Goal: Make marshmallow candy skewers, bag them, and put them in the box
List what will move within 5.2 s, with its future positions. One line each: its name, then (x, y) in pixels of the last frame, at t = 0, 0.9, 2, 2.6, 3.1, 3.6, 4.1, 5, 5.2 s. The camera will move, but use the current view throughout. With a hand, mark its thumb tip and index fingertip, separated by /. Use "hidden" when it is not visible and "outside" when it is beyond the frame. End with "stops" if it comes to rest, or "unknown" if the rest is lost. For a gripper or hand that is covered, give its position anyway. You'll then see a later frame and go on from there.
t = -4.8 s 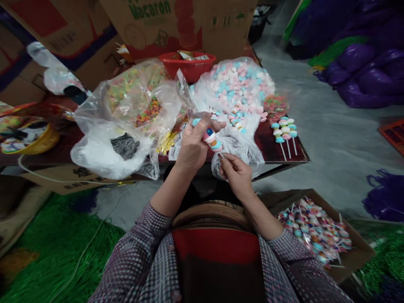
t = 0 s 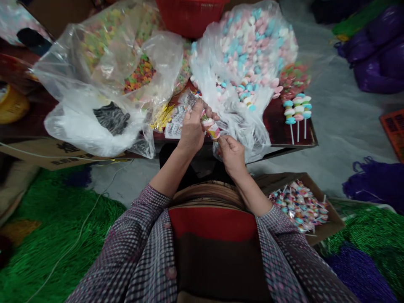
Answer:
marshmallow candy skewer: (208, 123) (208, 117) (218, 115) (221, 119) (225, 121) (225, 121) (218, 111) (206, 117) (216, 112)
clear printed candy wrapper: (200, 111) (201, 108) (217, 106) (223, 110) (229, 116) (229, 114) (219, 102) (202, 110) (215, 104)
left hand: (195, 95)/(206, 101) (210, 102)/(213, 96) (223, 127)/(220, 131) (223, 128)/(222, 129) unknown
right hand: (219, 136)/(212, 140) (218, 136)/(214, 136) (226, 122)/(221, 123) (225, 127)/(222, 130) (221, 126)/(226, 133) (223, 134)/(225, 136) (208, 142)/(210, 146) (217, 142)/(213, 127) (219, 140)/(215, 124)

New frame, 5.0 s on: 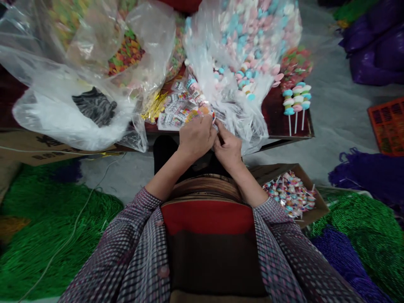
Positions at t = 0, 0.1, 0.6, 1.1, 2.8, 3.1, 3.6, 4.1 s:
marshmallow candy skewer: (202, 107) (213, 102) (218, 107) (218, 112) (201, 104) (201, 106) (204, 109) (202, 113)
clear printed candy wrapper: (198, 98) (212, 92) (219, 102) (221, 107) (198, 99) (198, 102) (200, 106) (199, 109)
left hand: (210, 122)/(209, 125) (214, 120)/(210, 116) (214, 115)/(216, 109) (217, 119)/(216, 114) (209, 114)/(203, 118) (209, 119)/(204, 123) (193, 101)/(197, 107) (196, 98)/(199, 97)
right hand: (213, 134)/(209, 117) (215, 131)/(212, 114) (223, 119)/(217, 117) (218, 120)/(215, 123) (213, 126)/(207, 119) (212, 127)/(206, 119) (222, 116)/(216, 116) (217, 125)/(213, 123)

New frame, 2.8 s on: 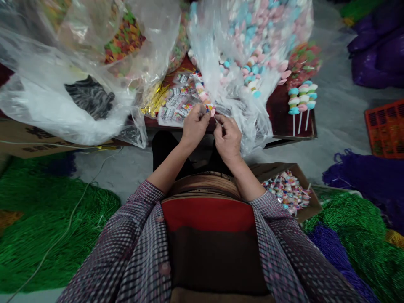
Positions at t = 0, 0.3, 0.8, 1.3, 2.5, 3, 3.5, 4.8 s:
marshmallow candy skewer: (205, 99) (205, 101) (209, 105) (206, 108) (206, 112) (202, 115) (203, 116) (203, 118)
clear printed candy wrapper: (202, 93) (202, 97) (205, 101) (203, 104) (204, 108) (200, 112) (202, 113) (202, 116)
left hand: (213, 110)/(206, 114) (212, 115)/(208, 119) (198, 95)/(201, 102) (201, 92)/(204, 92) (213, 93)/(211, 104) (204, 95)/(209, 108) (207, 96)/(210, 112) (190, 89)/(199, 93)
right hand: (217, 123)/(211, 115) (216, 124)/(209, 115) (228, 113)/(221, 112) (222, 123)/(218, 120) (218, 123)/(214, 123) (222, 120)/(214, 119) (216, 125)/(212, 126) (221, 130)/(213, 128)

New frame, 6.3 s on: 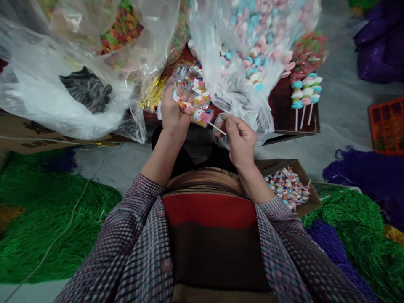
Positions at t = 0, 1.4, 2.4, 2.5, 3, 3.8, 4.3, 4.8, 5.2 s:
marshmallow candy skewer: (191, 109) (215, 93) (207, 92) (207, 92) (206, 92) (225, 107) (225, 106) (231, 107) (230, 107)
clear printed candy wrapper: (190, 108) (214, 91) (207, 92) (207, 92) (206, 92) (226, 104) (227, 104) (232, 105) (231, 105)
left hand: (170, 73)/(173, 70) (209, 80)/(215, 92) (222, 101)/(215, 113) (223, 104)/(214, 115) (217, 105)/(215, 110) (228, 117)/(223, 122) (234, 124)/(227, 111) (237, 128)/(221, 135) (234, 126)/(223, 137)
right hand: (227, 121)/(218, 117) (222, 123)/(216, 132) (219, 122)/(212, 131) (218, 122)/(211, 131) (217, 123)/(210, 132) (229, 91)/(219, 95) (220, 93)/(221, 94) (229, 94)/(220, 89) (233, 86)/(225, 78)

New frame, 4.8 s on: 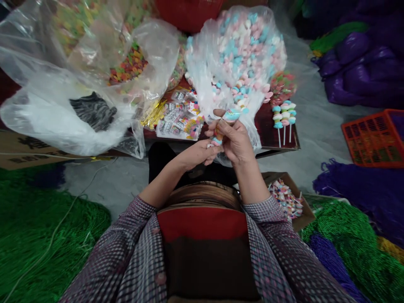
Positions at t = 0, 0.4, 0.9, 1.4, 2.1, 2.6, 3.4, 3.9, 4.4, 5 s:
marshmallow candy skewer: (223, 129) (222, 128) (217, 122) (198, 112) (210, 112) (213, 112) (209, 111) (208, 114) (210, 112) (205, 113)
clear printed candy wrapper: (223, 127) (222, 127) (218, 119) (197, 111) (210, 112) (213, 111) (209, 110) (208, 112) (210, 111) (205, 111)
left hand: (229, 146)/(215, 152) (226, 145)/(217, 153) (227, 143)/(213, 148) (202, 115)/(209, 117) (213, 128)/(210, 125) (211, 133)/(206, 117) (206, 125)/(204, 102) (211, 125)/(211, 106) (206, 130)/(209, 127) (214, 124)/(212, 126)
right hand: (220, 119)/(213, 113) (223, 113)/(217, 105) (216, 121)/(210, 121) (212, 137)/(210, 135) (212, 141)/(208, 143) (212, 141)/(207, 140) (208, 144)/(203, 139) (205, 146)/(200, 143) (209, 141)/(205, 141) (209, 143)/(203, 140)

